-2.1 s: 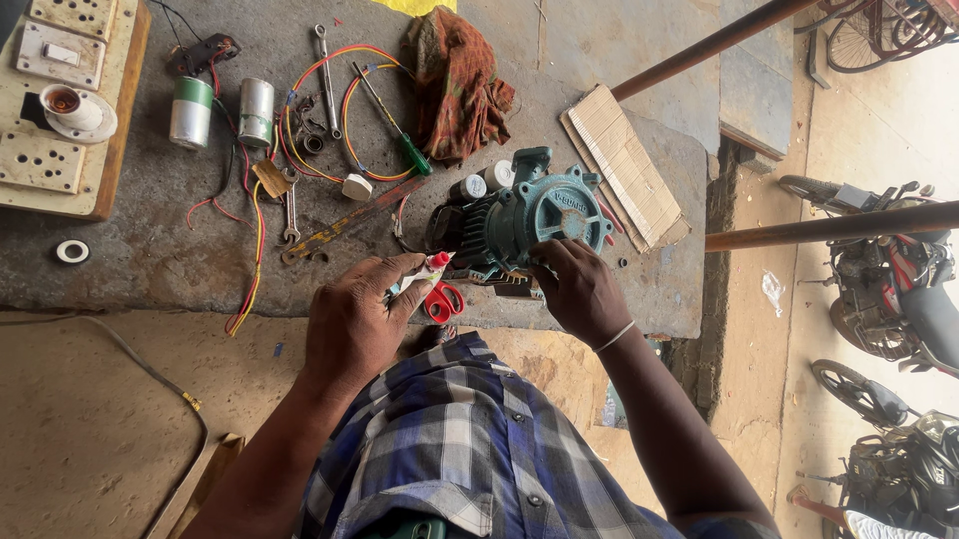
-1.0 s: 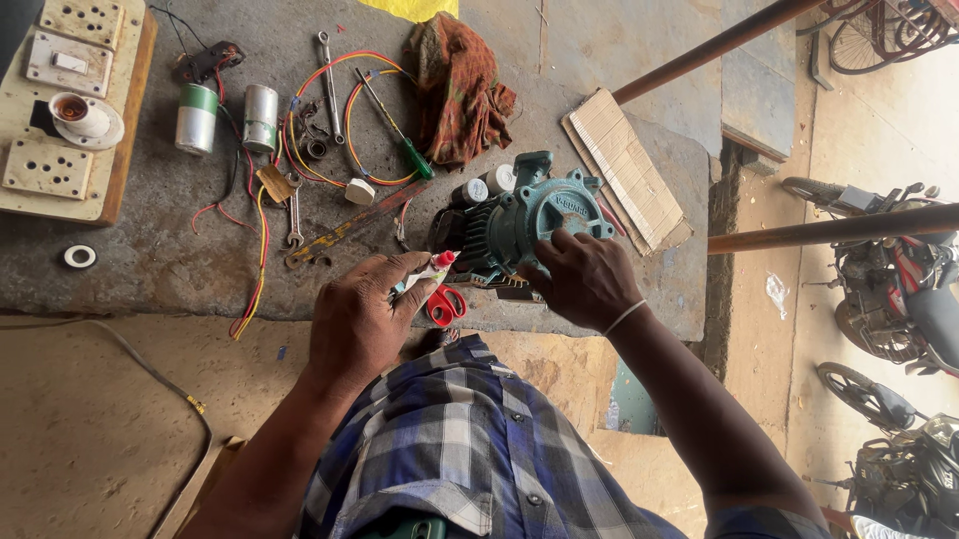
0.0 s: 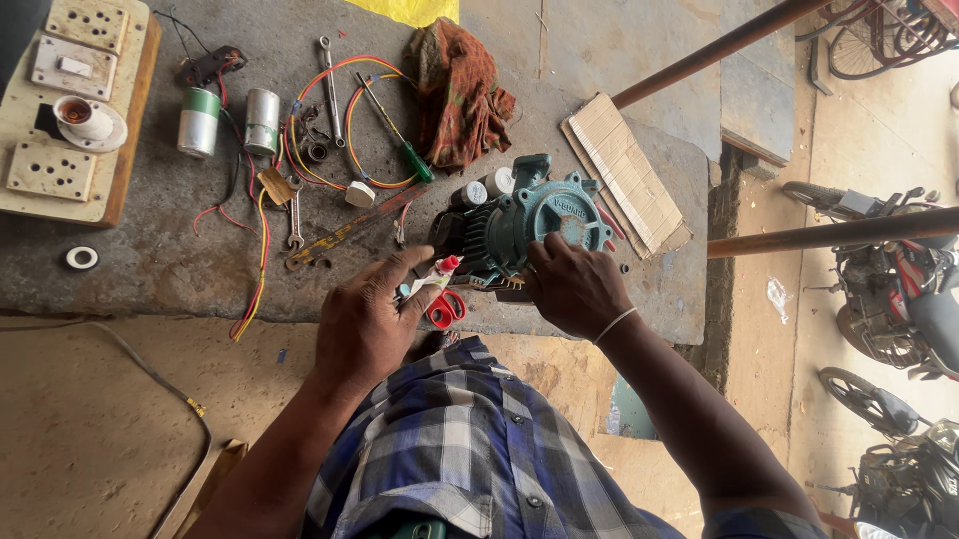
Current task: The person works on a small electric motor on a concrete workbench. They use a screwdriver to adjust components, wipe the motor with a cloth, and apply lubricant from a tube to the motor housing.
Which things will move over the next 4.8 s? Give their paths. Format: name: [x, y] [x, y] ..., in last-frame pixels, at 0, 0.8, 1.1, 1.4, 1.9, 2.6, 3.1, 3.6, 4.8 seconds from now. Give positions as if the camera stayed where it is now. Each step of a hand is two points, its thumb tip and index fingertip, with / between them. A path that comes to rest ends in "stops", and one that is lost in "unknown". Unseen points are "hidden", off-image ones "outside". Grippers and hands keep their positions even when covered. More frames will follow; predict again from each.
white oil pouch with red spout: [432, 281] [462, 295] [467, 293] [466, 291] [457, 284] [432, 289] [431, 286] [428, 287] [421, 288]
teal-headed bolt: [405, 290] [534, 247] [512, 260] [503, 260] [547, 221] [539, 183] [526, 194] hidden hidden
left hand: [441, 289]/[424, 243] [467, 308]/[442, 229] [473, 302]/[464, 266] [474, 297]/[465, 265] [463, 289]/[453, 261] [442, 293]/[434, 267] [441, 292]/[431, 264] [438, 293]/[428, 265] [431, 288]/[422, 265]
right hand: [520, 267]/[543, 266] [545, 254]/[544, 233] [531, 257]/[528, 237] [521, 261]/[521, 244] [570, 213]/[571, 203] [545, 185]/[546, 174] [537, 202]/[528, 186] [533, 199]/[525, 191] [516, 193]/[542, 193]

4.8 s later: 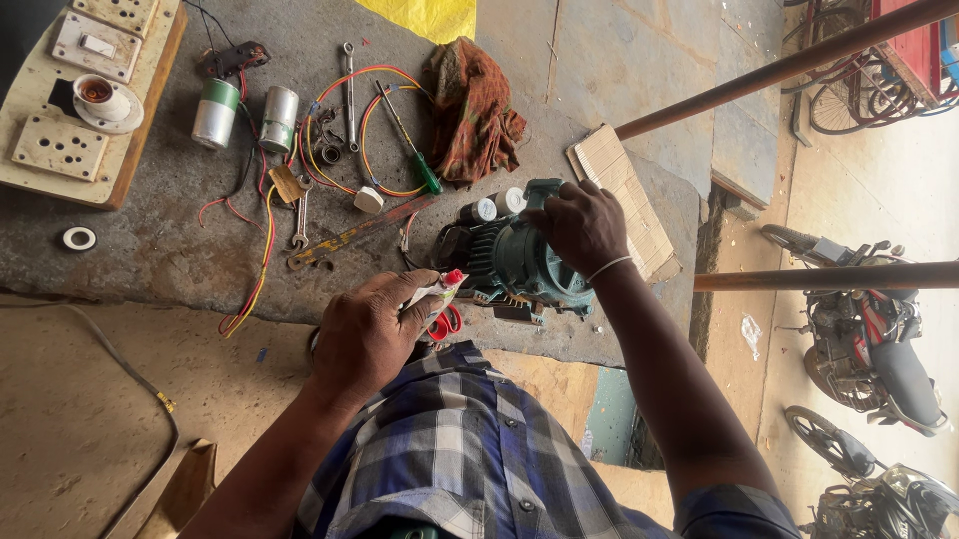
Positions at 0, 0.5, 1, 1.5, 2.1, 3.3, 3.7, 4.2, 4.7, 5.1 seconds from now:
white oil pouch with red spout: [432, 298] [433, 296] [432, 297] [429, 296] [432, 296] [472, 220] [461, 224] [465, 280] [477, 290] [511, 290]
teal-headed bolt: hidden hidden hidden hidden hidden hidden [433, 298] [520, 261] [520, 279] [581, 266]
left hand: [442, 299]/[434, 275] [444, 300]/[434, 274] [442, 301]/[434, 275] [439, 299]/[430, 275] [443, 298]/[434, 272] [406, 223]/[415, 222] [392, 225]/[401, 224] [453, 268]/[450, 264] [475, 283]/[471, 271] [497, 282]/[496, 271]
right hand: [525, 212]/[550, 215] [525, 226]/[546, 208] [523, 224]/[550, 217] [519, 223]/[540, 206] [518, 217]/[537, 207] [459, 315]/[436, 280] [454, 334]/[442, 307] [546, 266]/[553, 247] [527, 291]/[535, 266] [613, 265]/[609, 245]

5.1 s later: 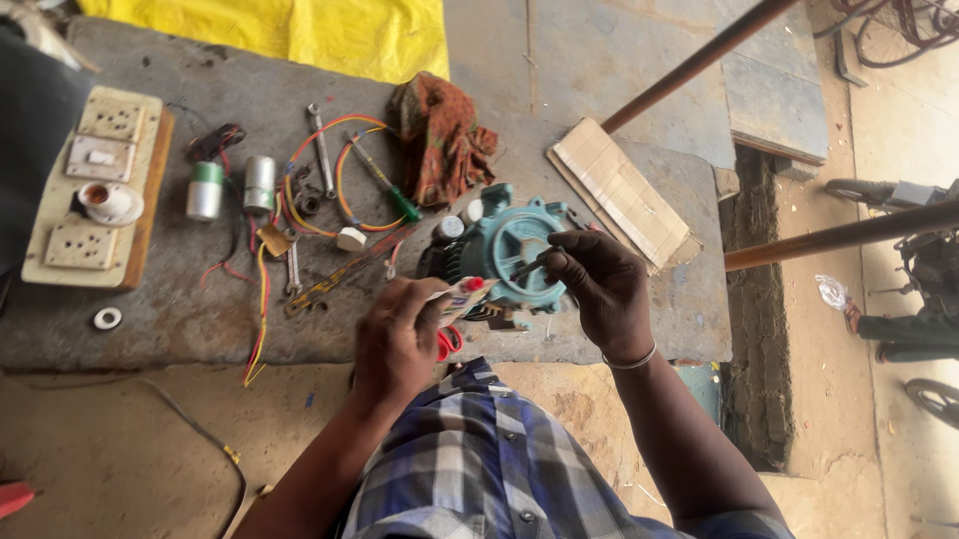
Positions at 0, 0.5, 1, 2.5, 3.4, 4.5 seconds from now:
white oil pouch with red spout: [457, 302] [440, 320] [456, 372] [456, 398] stops
teal-headed bolt: [527, 268] [585, 246] [569, 251] hidden hidden hidden
teal-headed bolt: hidden hidden [424, 417] [427, 453] [432, 456] [435, 454]
left hand: [442, 297]/[438, 286] [427, 317]/[417, 311] [440, 373]/[428, 374] [442, 406]/[427, 408] [447, 409]/[432, 411] [450, 407]/[434, 408]
right hand: [557, 261]/[553, 242] [597, 243]/[601, 230] [576, 247]/[571, 242] [559, 249]/[542, 247] [563, 251]/[542, 248] [551, 255]/[565, 243]

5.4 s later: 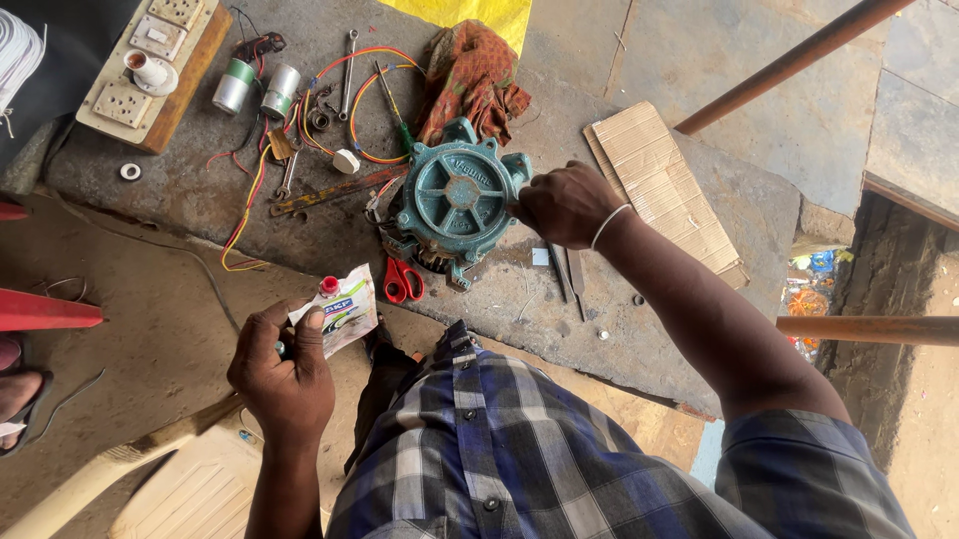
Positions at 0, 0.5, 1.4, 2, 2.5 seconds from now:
white oil pouch with red spout: [337, 311] [340, 311] [365, 257] [415, 216] [400, 253]
teal-headed bolt: [280, 347] [285, 347] hidden hidden [443, 274]
left hand: [318, 311]/[303, 303] [323, 312]/[307, 304] [309, 284]/[321, 261] [376, 258]/[388, 229] [393, 280]/[392, 251]
right hand: [510, 208]/[534, 209] [506, 207]/[531, 208] [513, 212]/[530, 215] [429, 319]/[421, 297] [467, 294]/[469, 272]

